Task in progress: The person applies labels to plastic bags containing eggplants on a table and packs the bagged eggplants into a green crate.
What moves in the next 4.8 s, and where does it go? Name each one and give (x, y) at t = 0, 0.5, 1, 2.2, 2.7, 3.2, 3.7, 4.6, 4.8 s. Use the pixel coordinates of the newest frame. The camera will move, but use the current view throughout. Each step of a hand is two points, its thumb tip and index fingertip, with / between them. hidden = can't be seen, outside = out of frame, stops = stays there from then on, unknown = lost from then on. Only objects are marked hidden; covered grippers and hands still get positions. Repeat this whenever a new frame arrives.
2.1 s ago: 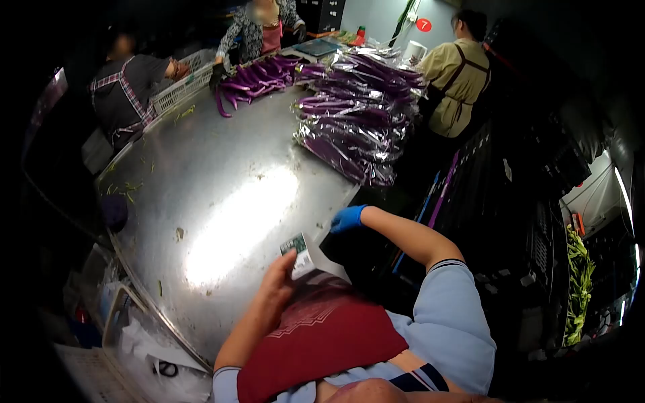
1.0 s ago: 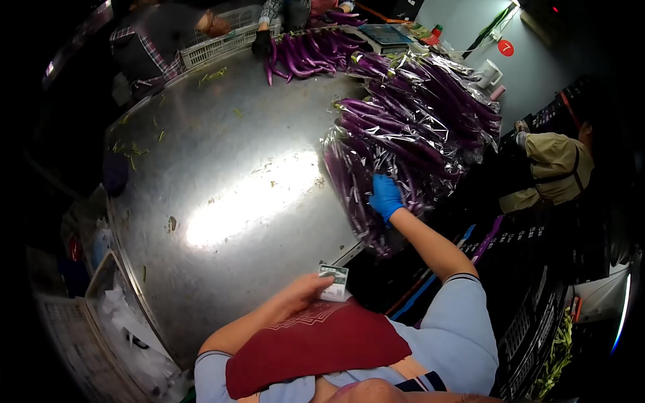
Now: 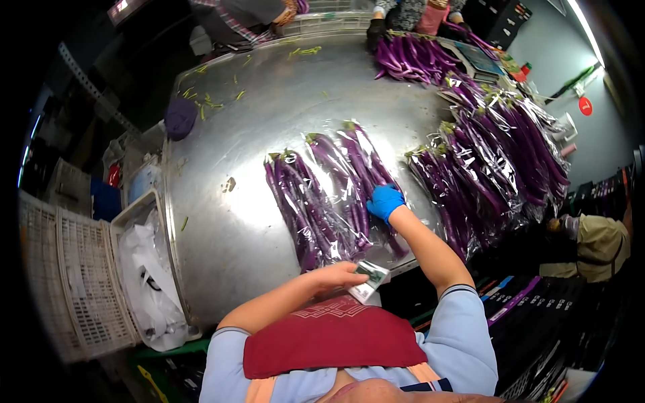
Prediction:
strip of green and white labels: (368, 281) (370, 301) (348, 304) (351, 306) (345, 315) (343, 312) (334, 303) (318, 309) (312, 313)
clear bag of eggplants: (300, 210) (275, 222) (252, 238) stops
clear bag of eggplants: (336, 191) (336, 191) (302, 207) (298, 215) stops
green and white label: hidden hidden hidden hidden hidden hidden (289, 158) (227, 191) (227, 185)
left hand: (368, 278)/(369, 283) (373, 302)/(370, 307) (348, 306)/(344, 312) (341, 312)/(351, 311) (348, 311)/(353, 310) (345, 305)/(350, 307) (331, 302)/(338, 300) (313, 308)/(321, 309) (310, 313)/(313, 316)
right hand: (369, 206)/(378, 196) (252, 246)/(249, 221) (305, 194)/(304, 173) (347, 288)/(349, 288) (352, 302)/(354, 296) (348, 299)/(353, 297) (291, 151)/(294, 149) (222, 188)/(220, 185) (217, 189)/(219, 190)

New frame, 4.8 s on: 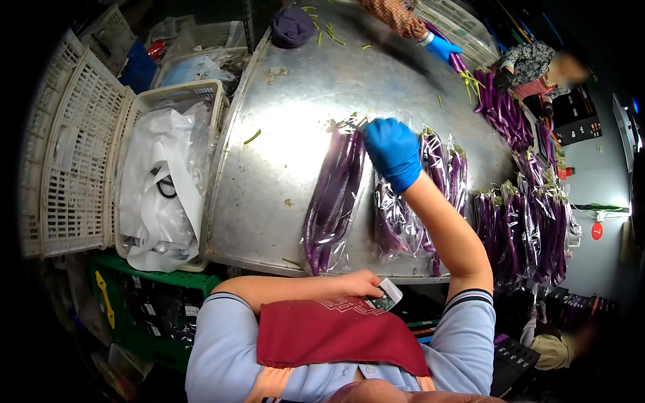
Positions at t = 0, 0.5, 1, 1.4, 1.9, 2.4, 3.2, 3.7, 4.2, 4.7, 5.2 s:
strip of green and white labels: (385, 295) (375, 297) (368, 289) (398, 297) (414, 283) (439, 286) (424, 295) (409, 300) (401, 299) (384, 295) (379, 289)
clear bag of eggplants: (336, 196) (338, 191) (281, 185) stops
clear bag of eggplants: (393, 207) (393, 207) (390, 181) (361, 175) (351, 175) (351, 175) (351, 175) (351, 175) (351, 175) (354, 176) (321, 162)
green and white label: (363, 131) (276, 163) stops
green and white label: hidden hidden hidden hidden hidden hidden hidden hidden (436, 172) (357, 166) (317, 155)
left hand: (385, 295)/(381, 298) (375, 294)/(362, 296) (368, 291)/(374, 289) (400, 297)/(406, 295) (417, 282)/(422, 277) (429, 293)/(430, 291) (422, 291)/(425, 288) (406, 291)/(408, 288) (393, 301)/(395, 302) (379, 294)/(382, 293) (376, 285)/(380, 285)
right hand: (371, 134)/(375, 136) (344, 200)/(355, 185) (374, 175)/(386, 159) (364, 185)/(370, 171) (412, 213)/(412, 196) (448, 265)/(445, 265) (432, 292)/(433, 286) (417, 293)/(422, 289) (429, 181)/(427, 182) (351, 198)/(351, 190) (353, 160)/(342, 158)

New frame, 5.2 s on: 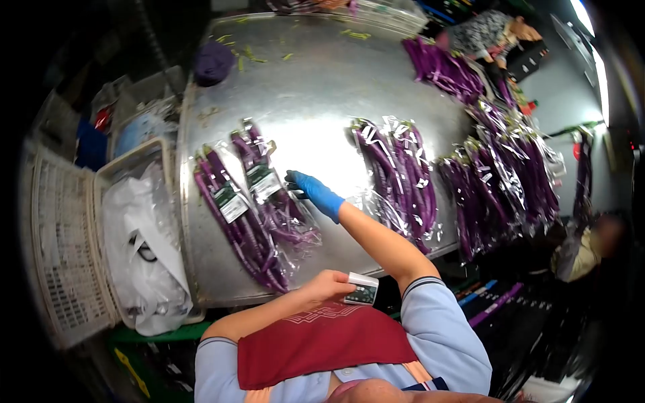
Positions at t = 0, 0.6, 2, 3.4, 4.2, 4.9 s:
strip of green and white labels: (361, 289) (398, 277) (404, 273) (396, 275) (424, 275) (417, 273)
clear bag of eggplants: (381, 179) (369, 184) (315, 185) stops
clear bag of eggplants: (413, 183) (413, 183) (413, 183) (400, 182) (387, 192) (387, 192)
green and white label: hidden hidden (419, 223) (300, 164) stops
left hand: (356, 287)/(362, 285) (394, 270)/(397, 267) (398, 278)/(400, 277) (393, 274)/(394, 275) (421, 271)/(421, 272) (412, 276)/(411, 277)
right hand: (295, 175)/(288, 175) (389, 233)/(371, 235) (421, 210)/(416, 210) (386, 211)/(393, 188) (431, 258)/(428, 253) (446, 172)/(445, 174)

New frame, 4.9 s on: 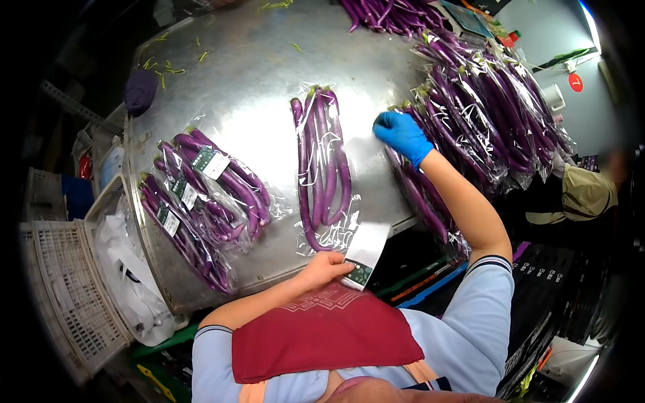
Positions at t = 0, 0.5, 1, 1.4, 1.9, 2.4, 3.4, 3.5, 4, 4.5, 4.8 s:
strip of green and white labels: (362, 260) (360, 261) (348, 266) (355, 267) (346, 266) (346, 272) (357, 267) (360, 269) (356, 264) (345, 276) (336, 277)
clear bag of eggplants: (322, 166) (322, 166) (270, 166) (266, 187) stops
clear bag of eggplants: (423, 191) (423, 191) (423, 191) (422, 184) (261, 164) (244, 180) (233, 190) stops
green and white label: (379, 123) (313, 153) (259, 176) stops
green and white label: hidden hidden hidden hidden hidden hidden hidden hidden (358, 215) (216, 138) (225, 178)
left hand: (352, 266)/(356, 266) (350, 266)/(351, 270) (343, 265)/(346, 268) (350, 267)/(355, 266) (345, 271)/(348, 260) (342, 278)/(351, 273) (354, 261)/(358, 257) (356, 263)/(361, 260) (351, 266)/(354, 265) (341, 281)/(345, 278) (329, 281)/(332, 278)
right hand: (376, 128)/(378, 130) (327, 174)/(324, 164) (296, 159)/(297, 139) (423, 186)/(437, 163) (250, 140)/(249, 137) (265, 157)/(267, 159) (361, 259)/(362, 252) (363, 258)/(364, 252) (361, 200)/(361, 198) (232, 161)/(226, 156) (273, 189)/(271, 179)

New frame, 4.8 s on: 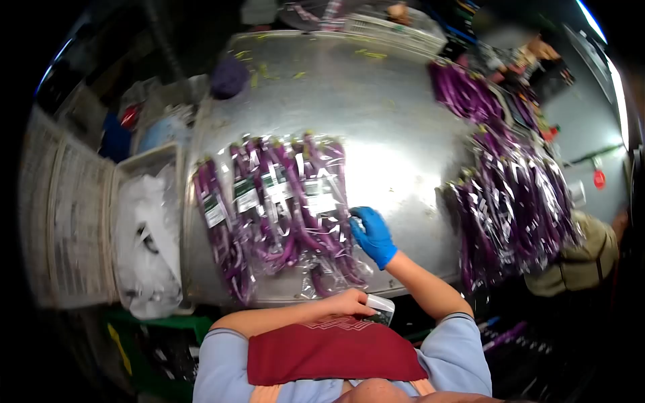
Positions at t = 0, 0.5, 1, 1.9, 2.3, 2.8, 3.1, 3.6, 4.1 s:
strip of green and white labels: (378, 310) (388, 316) (402, 312) (427, 297) (407, 308) (409, 308) (406, 311) (405, 309) (402, 300)
clear bag of eggplants: hidden (463, 227) (445, 234) (390, 209) stops
left hand: (373, 312)/(373, 311) (384, 317)/(385, 315) (400, 313)/(399, 312) (421, 298)/(423, 300) (407, 305)/(409, 307) (408, 298)/(411, 302) (401, 307)/(402, 309) (400, 302)/(401, 302) (396, 293)/(399, 292)
right hand: (351, 221)/(352, 213) (457, 231)/(469, 227) (443, 228)/(444, 219) (425, 272)/(424, 274) (423, 281)/(423, 274) (412, 296)/(401, 289) (411, 288)/(409, 278) (413, 295)/(410, 292) (408, 287)/(403, 283)

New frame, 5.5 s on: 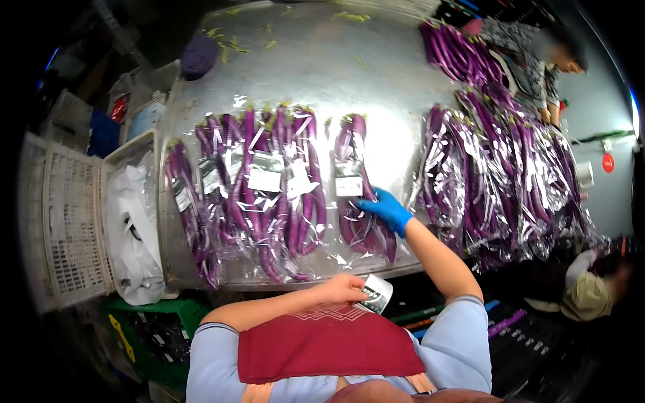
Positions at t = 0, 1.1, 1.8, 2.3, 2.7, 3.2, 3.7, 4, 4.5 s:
strip of green and white labels: (375, 294) (355, 309) (386, 306) (405, 301) (382, 309) (380, 302) (377, 303) (377, 299) (371, 302)
clear bag of eggplants: (358, 189) (221, 194) stops
clear bag of eggplants: hidden hidden (363, 168) (370, 177) (370, 177) (370, 177) (370, 177) (370, 177) (361, 185)
green and white label: hidden hidden hidden hidden hidden (395, 283) (410, 121) (373, 166) (363, 174)
left hand: (368, 297)/(372, 296) (346, 310)/(350, 307) (379, 307)/(385, 304) (383, 310)/(389, 307) (377, 304)/(381, 304) (374, 301)/(377, 300) (370, 304)/(375, 302) (371, 300)/(375, 299) (364, 303)/(368, 303)
right hand: (359, 204)/(360, 193) (322, 192)/(339, 164) (376, 222)/(386, 196) (415, 284)/(416, 282) (396, 284)/(399, 280) (397, 277)/(396, 271) (426, 124)/(429, 122) (386, 197)/(384, 189) (377, 204)/(372, 192)

